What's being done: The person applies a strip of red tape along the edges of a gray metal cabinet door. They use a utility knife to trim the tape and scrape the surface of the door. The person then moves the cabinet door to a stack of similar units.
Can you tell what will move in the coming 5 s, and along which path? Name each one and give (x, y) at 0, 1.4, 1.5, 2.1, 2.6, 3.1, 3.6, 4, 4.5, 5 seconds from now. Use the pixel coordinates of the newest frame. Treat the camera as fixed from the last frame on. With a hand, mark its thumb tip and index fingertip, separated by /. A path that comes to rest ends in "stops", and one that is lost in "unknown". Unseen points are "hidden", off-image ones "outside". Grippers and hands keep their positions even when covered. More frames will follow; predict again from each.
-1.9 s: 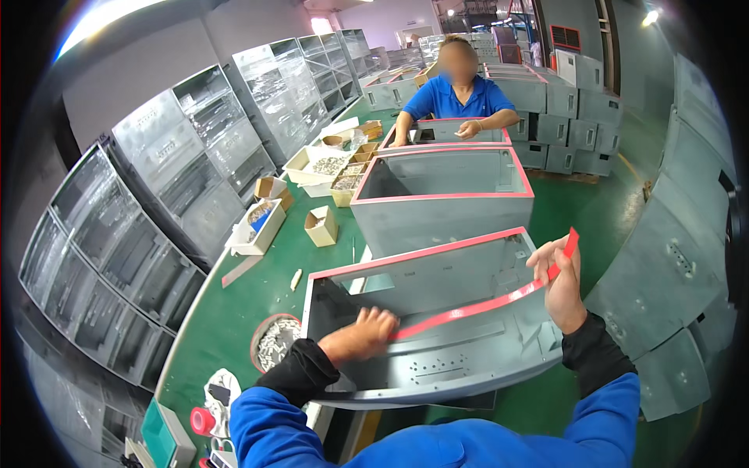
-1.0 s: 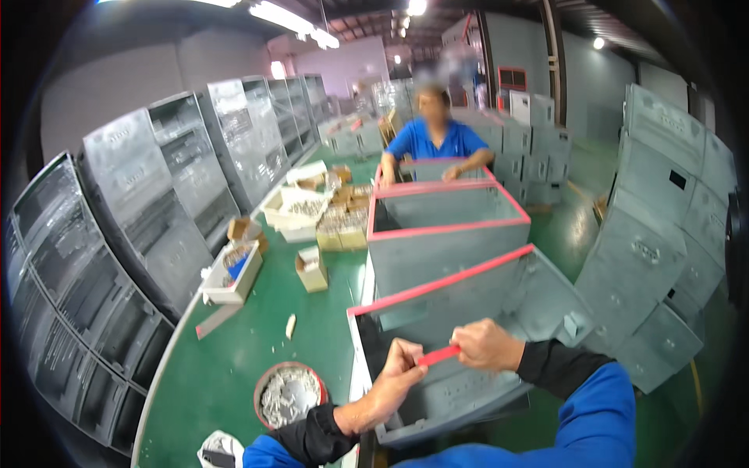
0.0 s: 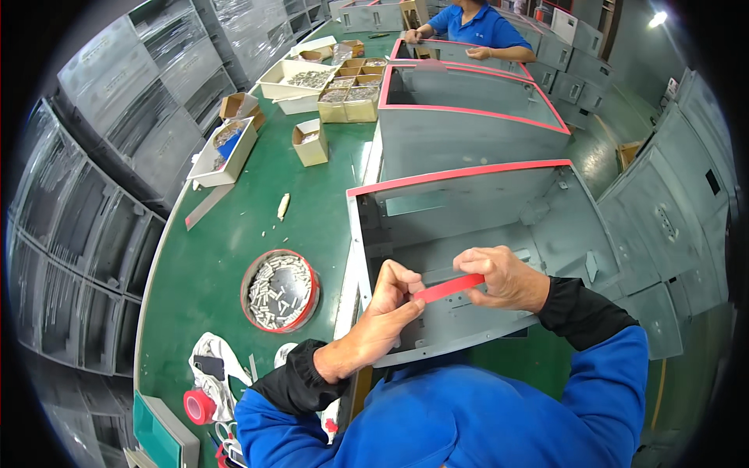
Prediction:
long red tape strip: (456, 284) (438, 357) (437, 357) (437, 358) (437, 358) (436, 358) (437, 357) (429, 357) (440, 352) (474, 344)
left hand: (425, 301)/(416, 280) (387, 371)/(379, 355) (388, 372)/(381, 355) (389, 372)/(383, 352) (389, 370)/(382, 352) (388, 366)/(378, 347) (385, 365)/(378, 346) (390, 366)/(376, 341) (392, 365)/(380, 349) (383, 365)/(367, 355)
right hand: (465, 285)/(468, 275) (460, 356)/(464, 356) (459, 356)/(463, 357) (458, 358)/(463, 356) (457, 358)/(463, 356) (456, 358)/(461, 357) (456, 359)/(461, 356) (457, 360)/(460, 356) (458, 342)/(467, 338) (535, 315)/(548, 316)

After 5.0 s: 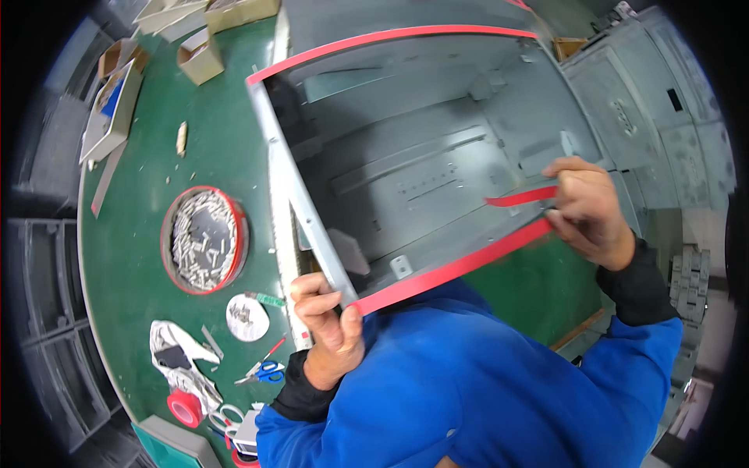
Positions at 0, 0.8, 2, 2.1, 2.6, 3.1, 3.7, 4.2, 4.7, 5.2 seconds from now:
long red tape strip: (480, 257) (530, 223) (502, 234) (495, 238) (511, 228) (566, 198) (579, 188) (570, 190) (585, 181) (589, 179)
left hand: (357, 305)/(332, 298) (328, 311)/(300, 302) (344, 315)/(316, 307) (350, 320)/(327, 323) (378, 321)/(385, 309) (480, 251)/(499, 234) (488, 242)/(515, 228) (491, 247)/(508, 233) (467, 262)/(508, 247) (474, 260)/(505, 244)
right hand: (548, 210)/(571, 214) (540, 193)/(558, 196) (545, 192)/(561, 196) (546, 193)/(563, 198) (545, 198)/(558, 198) (583, 174)/(597, 172) (609, 166)/(624, 164) (602, 165)/(612, 158) (597, 165)/(608, 164) (593, 167)/(606, 168)

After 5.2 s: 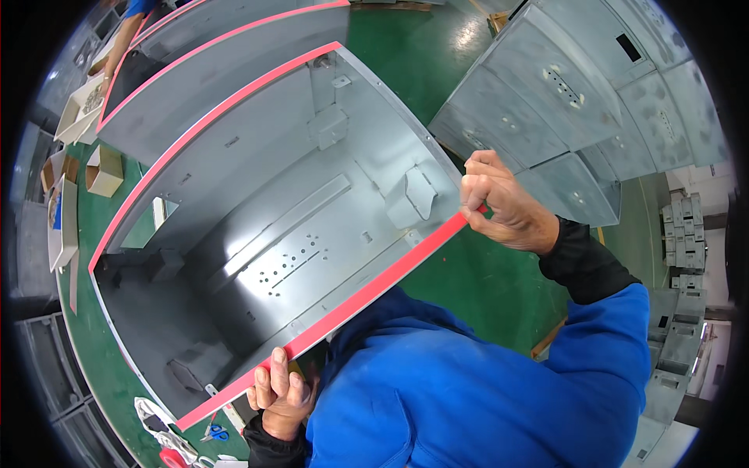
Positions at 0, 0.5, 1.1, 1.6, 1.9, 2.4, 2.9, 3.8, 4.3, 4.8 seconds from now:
long red tape strip: (349, 308) (347, 309) (348, 310) (324, 324) (289, 349) (214, 423) stops
left hand: (304, 363)/(294, 369) (302, 363)/(294, 368) (302, 364)/(297, 372) (437, 267)/(438, 249) (448, 273)/(456, 247) (250, 391)/(216, 396) outside outside (187, 441)/(184, 427) (173, 414)/(170, 405)
right hand: (465, 208)/(480, 209) (465, 207)/(481, 208) (466, 204)/(480, 206) (496, 216)/(508, 203) (482, 249)/(488, 227) (304, 373)/(283, 363) (188, 414)/(172, 402) outside (126, 451)/(114, 419) (146, 394)/(135, 396)

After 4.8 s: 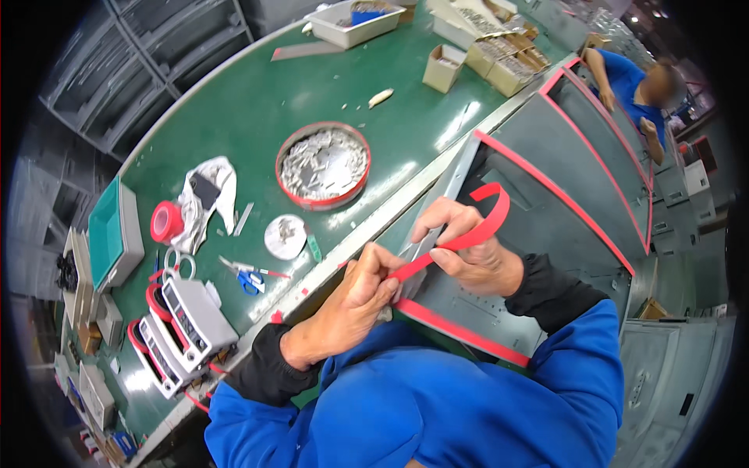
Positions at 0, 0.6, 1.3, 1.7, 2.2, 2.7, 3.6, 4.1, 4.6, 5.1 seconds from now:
short red tape strip: (486, 228) (414, 234) (419, 224) (422, 223) (424, 225) (444, 202) (440, 196) (439, 199) stops
left hand: (402, 282)/(404, 273) (408, 332)/(401, 300) (412, 327)/(403, 301) (412, 326)/(403, 301) (415, 324)/(404, 298) (411, 309)/(403, 293) stops
right hand: (431, 250)/(443, 244) (437, 258)/(455, 251) (441, 248)/(456, 243) (440, 246)/(455, 242) (438, 248)/(454, 243) (454, 220)/(460, 221) (472, 179)/(479, 180) (473, 179)/(479, 180) (473, 179)/(481, 182) (497, 144)/(510, 123)

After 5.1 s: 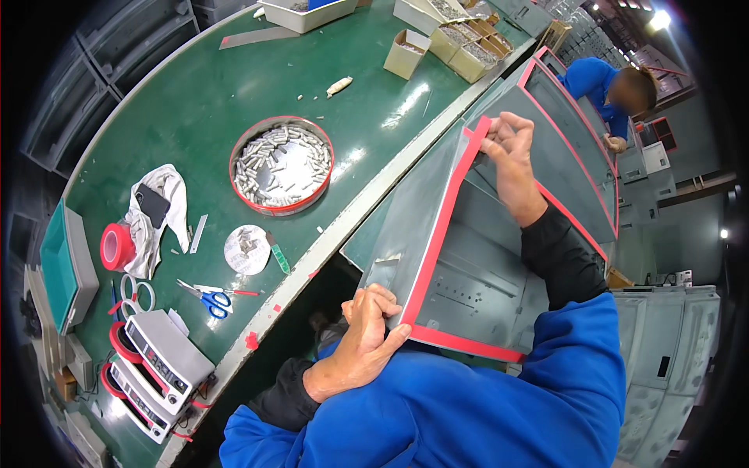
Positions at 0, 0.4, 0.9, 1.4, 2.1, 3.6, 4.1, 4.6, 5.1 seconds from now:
short red tape strip: (444, 219) (443, 217) (442, 219) (440, 222) (432, 237) (446, 226) stops
short red tape strip: hidden hidden hidden hidden hidden (346, 417) (495, 416) (577, 410) (618, 344)
left hand: (406, 329)/(397, 310) (405, 330)/(395, 312) (405, 332)/(395, 315) (406, 329)/(393, 311) (402, 323)/(391, 309) (338, 416)/(340, 408) (502, 402)/(521, 395) (552, 391)/(554, 391) (573, 361)/(578, 353)
right hand: (484, 144)/(498, 121) (478, 132)/(481, 122) (473, 135)/(479, 130) (483, 152)/(482, 133) (468, 227)/(441, 193) (371, 435)/(362, 409) (498, 389)/(490, 396) (589, 397)/(592, 380) (603, 341)/(614, 343)

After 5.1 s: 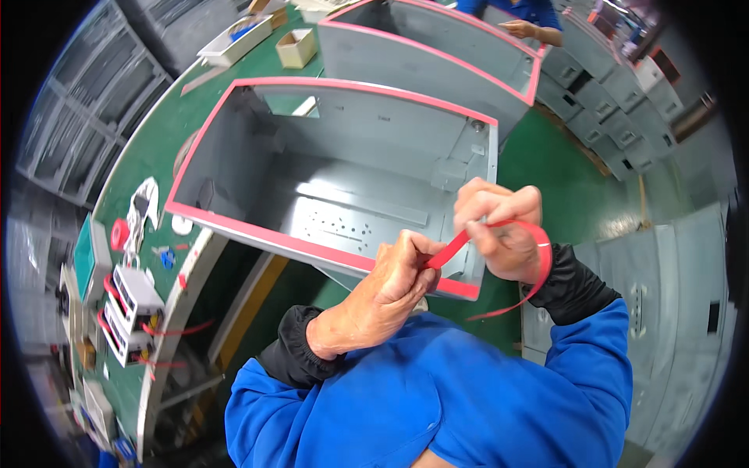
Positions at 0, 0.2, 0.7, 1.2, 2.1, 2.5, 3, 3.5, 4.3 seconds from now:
short red tape strip: (532, 229) (545, 197) (528, 219) (525, 226) (522, 225) (526, 220) (529, 212) (525, 216) (486, 192)
left hand: (430, 271)/(438, 256) (426, 285)/(437, 261) (435, 306)/(444, 290) (441, 312)/(453, 296) (447, 303)/(444, 294) (450, 302)/(447, 292) (453, 301)/(447, 291) (457, 297)/(452, 290) (445, 304)/(445, 297)
right hand: (469, 220)/(488, 216) (506, 213)/(527, 199) (482, 254)/(488, 240) (480, 247)/(485, 236) (481, 242)/(485, 229) (484, 242)/(488, 245) (483, 242)/(487, 237) (489, 217)/(497, 222) (483, 187)/(498, 187)

